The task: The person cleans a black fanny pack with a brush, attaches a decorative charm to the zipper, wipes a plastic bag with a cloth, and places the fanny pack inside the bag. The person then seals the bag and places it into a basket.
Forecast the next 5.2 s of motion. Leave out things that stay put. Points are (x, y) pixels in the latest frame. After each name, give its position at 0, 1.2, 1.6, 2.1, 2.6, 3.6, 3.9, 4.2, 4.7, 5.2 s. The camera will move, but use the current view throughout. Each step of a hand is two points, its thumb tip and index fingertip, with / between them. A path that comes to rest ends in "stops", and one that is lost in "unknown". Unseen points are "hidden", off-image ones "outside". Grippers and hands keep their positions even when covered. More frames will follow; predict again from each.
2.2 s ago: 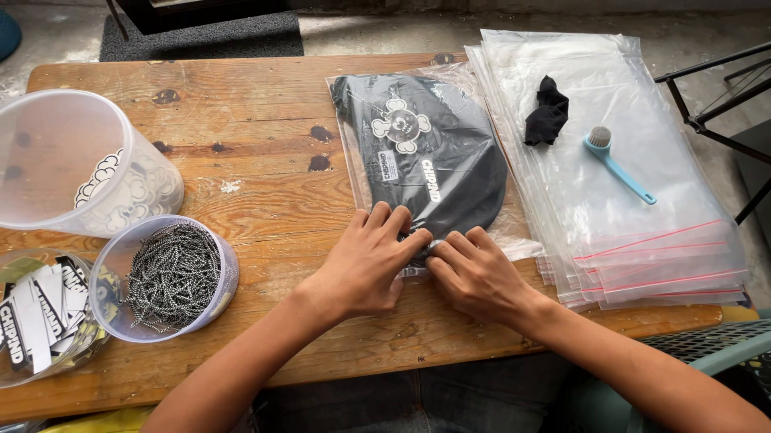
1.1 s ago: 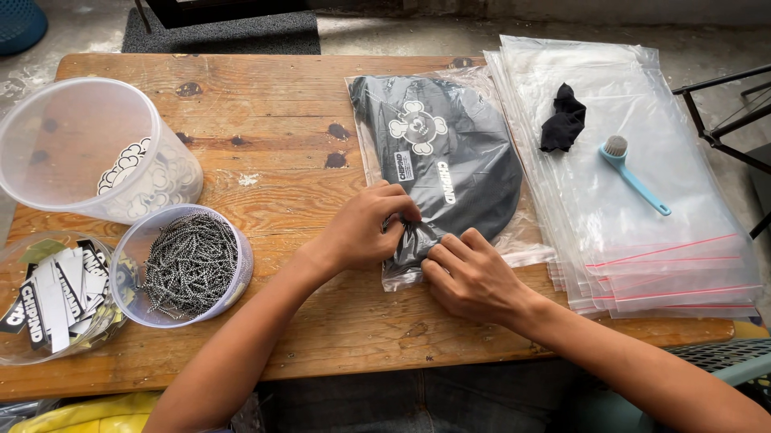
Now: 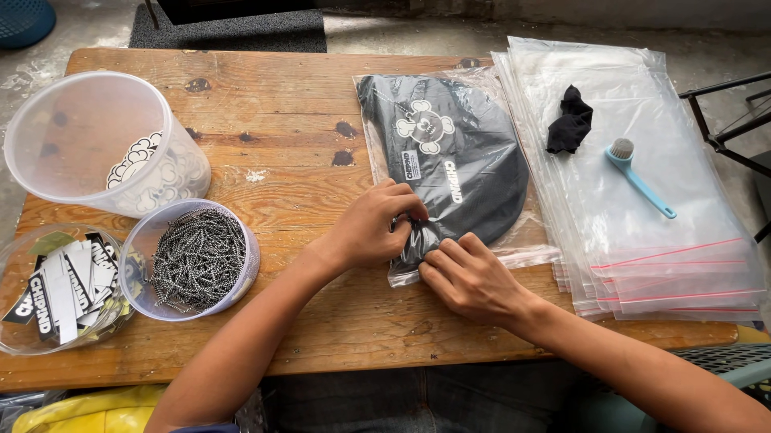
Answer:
left hand: (408, 222)/(420, 222) (411, 228)/(422, 223) (417, 291)/(428, 232) (416, 260)/(429, 230) (421, 269)/(429, 228) (415, 257)/(428, 229) (417, 256)/(429, 229) (416, 253)/(426, 229) (409, 242)/(427, 228) (418, 234)/(430, 225)
right hand: (425, 270)/(426, 268) (427, 268)/(436, 266) (440, 267)/(441, 268) (430, 268)/(439, 271) (439, 268)/(441, 272) (426, 271)/(436, 271) (423, 274)/(435, 274) (426, 271)/(433, 274) (416, 274)/(422, 274) (475, 241)/(491, 234)

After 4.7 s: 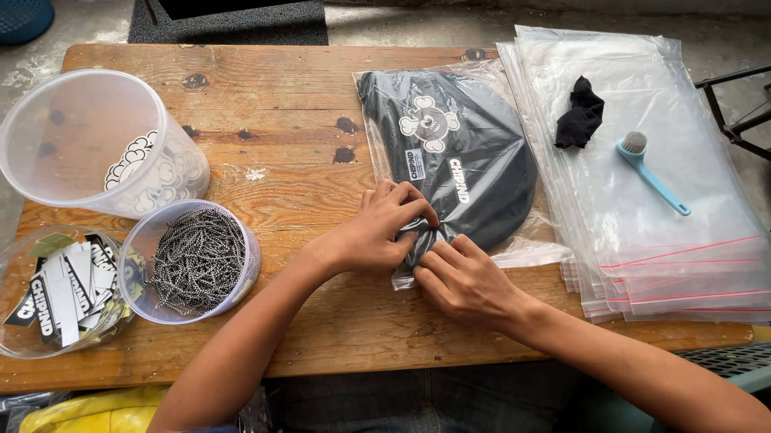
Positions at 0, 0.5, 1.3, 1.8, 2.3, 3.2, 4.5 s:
black fanny pack in clear plastic bag: (454, 167) (453, 168) (437, 200) (522, 225) (497, 237) (459, 228) (459, 236)
left hand: (412, 241)/(430, 227) (420, 233)/(433, 225) (441, 286)/(448, 252) (484, 244)/(516, 213) (465, 250)/(488, 235) (466, 219)/(483, 161) (448, 206)/(489, 168)
right hand: (419, 276)/(425, 275) (480, 240)/(496, 233) (474, 122)/(497, 116) (612, 159)/(625, 156) (543, 205)/(519, 176) (430, 279)/(480, 192) (434, 285)/(458, 216)

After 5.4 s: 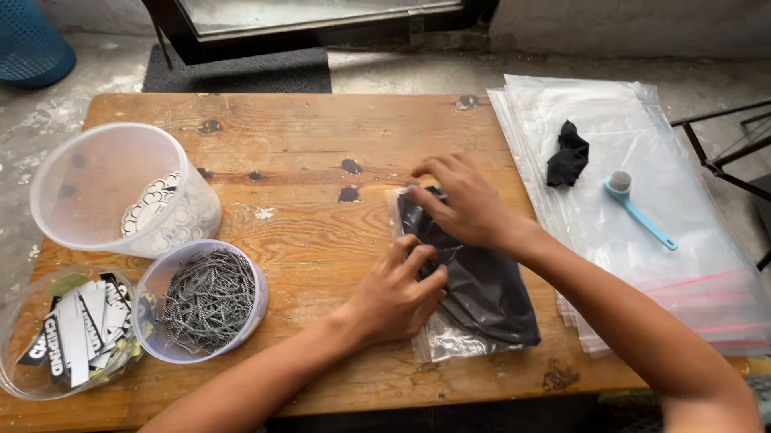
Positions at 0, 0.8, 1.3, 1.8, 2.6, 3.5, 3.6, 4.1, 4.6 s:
black fanny pack in clear plastic bag: (465, 272) (468, 271) (471, 275) (473, 277) (474, 279) (470, 271) (470, 271) (507, 272) (555, 300)
left hand: (443, 290)/(443, 272) (445, 291)/(444, 273) (444, 290)/(448, 276) (446, 294)/(450, 278) (447, 292)/(453, 277) (416, 261)/(403, 238) (423, 267)/(399, 241) (435, 265)/(414, 239) (430, 284)/(421, 255)
right hand: (411, 192)/(414, 179) (398, 199)/(403, 202) (402, 200)/(408, 201) (405, 203)/(413, 206) (414, 196)/(423, 204) (409, 171)/(424, 160) (413, 201)/(451, 174) (553, 253)/(559, 253) (702, 289)/(673, 270)

